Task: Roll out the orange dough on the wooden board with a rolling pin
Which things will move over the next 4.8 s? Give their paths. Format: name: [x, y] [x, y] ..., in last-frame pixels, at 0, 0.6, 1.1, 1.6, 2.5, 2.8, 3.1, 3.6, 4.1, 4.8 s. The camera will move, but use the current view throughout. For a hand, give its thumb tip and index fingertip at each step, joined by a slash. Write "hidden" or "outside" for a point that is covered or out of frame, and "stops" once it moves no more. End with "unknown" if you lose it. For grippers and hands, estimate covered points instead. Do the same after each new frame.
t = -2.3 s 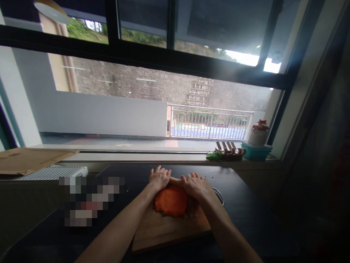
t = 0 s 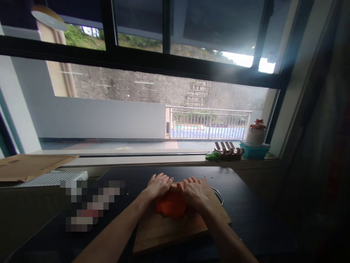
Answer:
wooden rolling pin: [176, 188] [173, 193] [173, 199] [171, 188] [171, 190] [177, 204] [172, 195] [180, 206] [172, 192] [172, 187]
left hand: [172, 180]/[172, 183] [165, 189]/[165, 183] [165, 203]/[164, 193] [164, 186]/[162, 182] [166, 191]/[163, 184] [170, 221]/[170, 203] [164, 197]/[164, 187] [172, 227]/[174, 207] [166, 194]/[164, 187] [167, 184]/[164, 183]
right hand: [179, 184]/[182, 185] [175, 193]/[178, 188] [177, 202]/[182, 189] [172, 177]/[176, 181] [175, 180]/[177, 183] [186, 206]/[186, 193] [177, 184]/[178, 186] [188, 207]/[188, 193] [176, 181]/[178, 184] [175, 177]/[177, 181]

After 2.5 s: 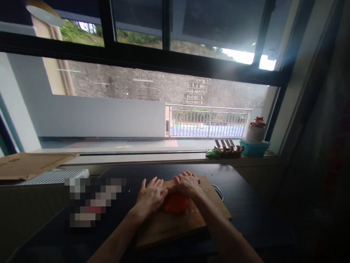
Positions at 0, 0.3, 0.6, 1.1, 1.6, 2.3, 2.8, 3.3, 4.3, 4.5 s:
wooden rolling pin: [172, 188] [178, 202] [173, 193] [181, 204] [173, 190] [173, 185] [178, 200] [175, 184] [173, 190] [170, 185]
left hand: [167, 189]/[164, 182] [171, 218]/[171, 200] [165, 194]/[165, 185] [173, 224]/[175, 204] [167, 192]/[165, 185] [168, 182]/[165, 181] [169, 204]/[170, 194] [169, 181]/[168, 178] [165, 189]/[165, 188] [163, 181]/[162, 185]
right hand: [176, 178]/[178, 181] [187, 204]/[187, 191] [178, 182]/[179, 184] [189, 205]/[189, 191] [177, 179]/[179, 182] [176, 175]/[177, 179] [187, 204]/[188, 190] [180, 177]/[182, 182] [173, 183]/[175, 183] [170, 175]/[173, 179]

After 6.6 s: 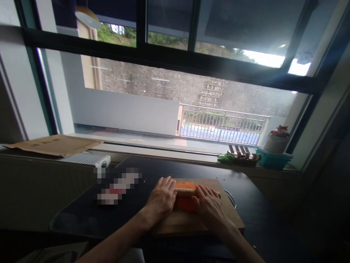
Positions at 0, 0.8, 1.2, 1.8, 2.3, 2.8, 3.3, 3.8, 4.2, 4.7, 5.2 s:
wooden rolling pin: [188, 192] [188, 190] [192, 181] [189, 188] [192, 182] [189, 180] [191, 189] [185, 182] [192, 195] [179, 189] [189, 197]
left hand: [176, 190]/[176, 181] [179, 185]/[178, 175] [189, 169]/[185, 164] [182, 184]/[181, 174] [188, 173]/[185, 170] [186, 174]/[184, 169] [182, 189]/[182, 180] [180, 181]/[178, 176] [186, 210]/[187, 195] [170, 203]/[173, 191] [177, 222]/[189, 208]
right hand: [194, 195]/[195, 186] [194, 204]/[195, 189] [199, 179]/[200, 180] [193, 197]/[196, 186] [198, 178]/[201, 179] unknown

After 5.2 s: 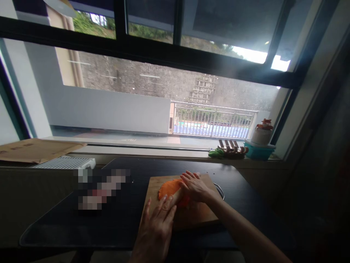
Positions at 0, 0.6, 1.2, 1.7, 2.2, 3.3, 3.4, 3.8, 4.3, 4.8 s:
wooden rolling pin: [179, 194] [178, 198] [167, 189] [180, 196] [171, 193] [176, 195] [177, 192] [178, 186] [178, 186] [179, 192]
left hand: [166, 221]/[178, 205] [164, 221]/[175, 206] [149, 214]/[155, 200] [168, 215]/[175, 202] [157, 215]/[164, 200] [168, 185]/[168, 182] [168, 183]/[168, 181] [173, 176]/[171, 175] [171, 177]/[171, 176] [170, 187]/[170, 180]
right hand: [180, 183]/[179, 180] [177, 193]/[177, 184] [151, 176]/[157, 174] [176, 190]/[176, 181] [160, 179]/[162, 175] [175, 202]/[177, 188] [176, 197]/[178, 186] [180, 180]/[183, 177] [181, 181]/[181, 181] [181, 189]/[183, 182]

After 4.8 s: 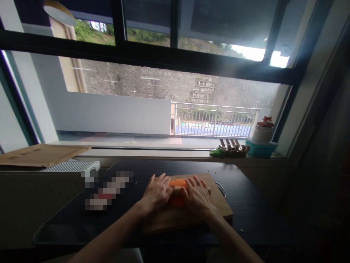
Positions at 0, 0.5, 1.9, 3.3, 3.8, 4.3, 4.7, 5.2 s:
wooden rolling pin: [181, 191] [178, 179] [185, 179] [186, 179] [185, 182] [184, 186] [177, 181] [181, 181]
left hand: [172, 186]/[172, 179] [171, 173]/[169, 169] [177, 174]/[173, 177] [178, 179]/[176, 177] unknown
right hand: [182, 188]/[184, 181] [180, 166]/[182, 170] [179, 170]/[184, 174] [184, 173]/[185, 174] unknown

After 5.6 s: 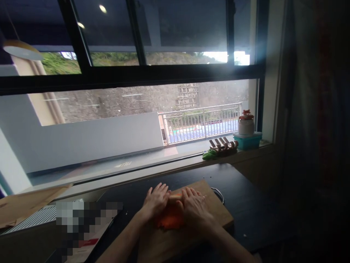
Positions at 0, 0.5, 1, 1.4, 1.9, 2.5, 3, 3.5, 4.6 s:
wooden rolling pin: [176, 197] [176, 198] [168, 213] [172, 205] [164, 216] [166, 219] [173, 213] [163, 224] [172, 210]
left hand: [168, 194]/[169, 189] [167, 194]/[168, 189] [156, 206]/[161, 201] [173, 191]/[170, 186] [162, 196]/[160, 192] [163, 198]/[159, 193] [169, 195]/[166, 189] [162, 202]/[159, 196] [163, 200]/[161, 195]
right hand: [178, 202]/[182, 194] [180, 198]/[182, 193] [177, 217]/[175, 214] [176, 205]/[179, 197] [166, 218]/[171, 204] [165, 225]/[170, 210] [176, 200]/[180, 193] [163, 231]/[166, 214] [173, 195]/[176, 193]

